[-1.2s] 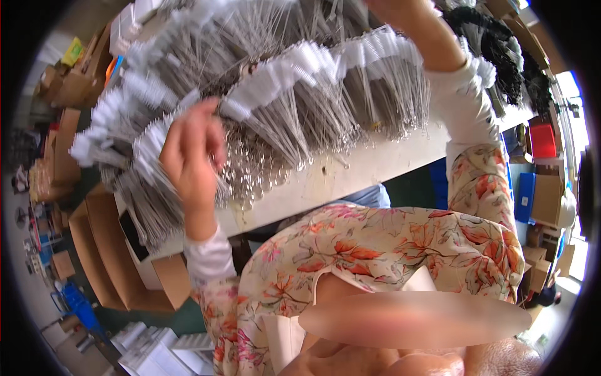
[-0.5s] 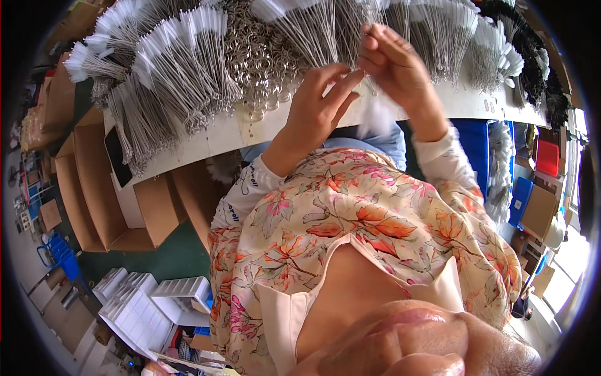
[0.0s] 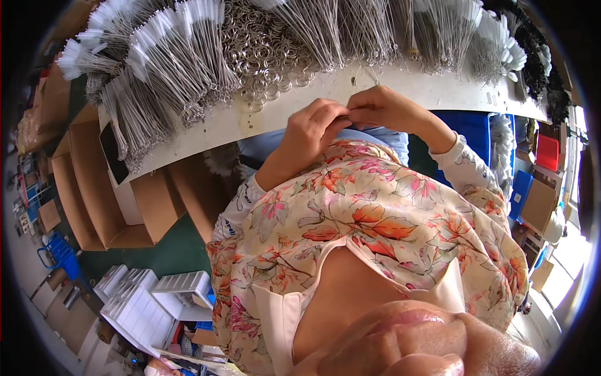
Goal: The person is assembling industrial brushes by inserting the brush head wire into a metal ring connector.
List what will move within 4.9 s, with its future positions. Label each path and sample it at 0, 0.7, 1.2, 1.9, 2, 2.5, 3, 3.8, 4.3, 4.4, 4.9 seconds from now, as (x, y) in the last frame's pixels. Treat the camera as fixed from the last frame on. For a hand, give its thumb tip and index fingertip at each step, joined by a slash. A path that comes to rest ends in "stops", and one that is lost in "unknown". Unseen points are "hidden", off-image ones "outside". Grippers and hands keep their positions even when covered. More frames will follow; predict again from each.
bunch of white-bristled wire brushes: (362, 122) (390, 93) (352, 68) (298, 74) (295, 74) (331, 86) (339, 95) stops
metal ring connector: hidden hidden (291, 53) (272, 66) (270, 68) (271, 84) (293, 107) stops
white-bristled wire brush: hidden hidden hidden hidden hidden hidden hidden hidden (107, 101) (108, 92) (89, 82)
left hand: (349, 126)/(345, 110) (253, 41)/(240, 47) (284, 49)/(283, 50) (266, 75)/(261, 51) (264, 71)/(258, 46) (264, 93)/(264, 70) (152, 82)/(148, 91) (125, 113)/(117, 122) (119, 111)/(120, 120) (118, 104)/(118, 112) (98, 95)/(101, 87)
right hand: (352, 116)/(351, 117) (351, 86)/(348, 83) (311, 66)/(303, 60) (288, 61)/(279, 65) (283, 56)/(274, 66) (287, 95)/(283, 87) (295, 33)/(294, 22) outside (395, 1)/outside (383, 12)/(385, 10) (455, 15)/(452, 14)

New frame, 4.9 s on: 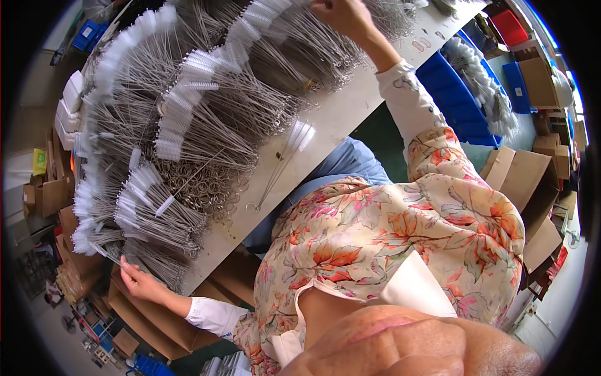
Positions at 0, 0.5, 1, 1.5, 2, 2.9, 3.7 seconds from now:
bunch of white-bristled wire brushes: (285, 164) (285, 164) (285, 164) (285, 164) (285, 164) (285, 164) (294, 205)
metal ring connector: (252, 208) (252, 208) (252, 208) (252, 208) (252, 208) (250, 203) (240, 220)
white-bristled wire brush: (112, 258) (117, 261) (123, 235) hidden hidden hidden hidden
bunch of long white-bristled wire brushes: hidden hidden hidden (250, 186) (355, 79) (373, 93) (276, 198)
left hand: (124, 265)/(122, 257) (130, 262)/(132, 251) (147, 242)/(151, 222) (236, 144)/(233, 143) (289, 172)/(283, 160) (259, 201)/(250, 201) (239, 220)/(234, 210)
right hand: (317, 7)/(316, 6) outside outside (249, 106)/(237, 115) (330, 117)/(337, 110) (334, 133)/(333, 126) (262, 211)/(263, 209)

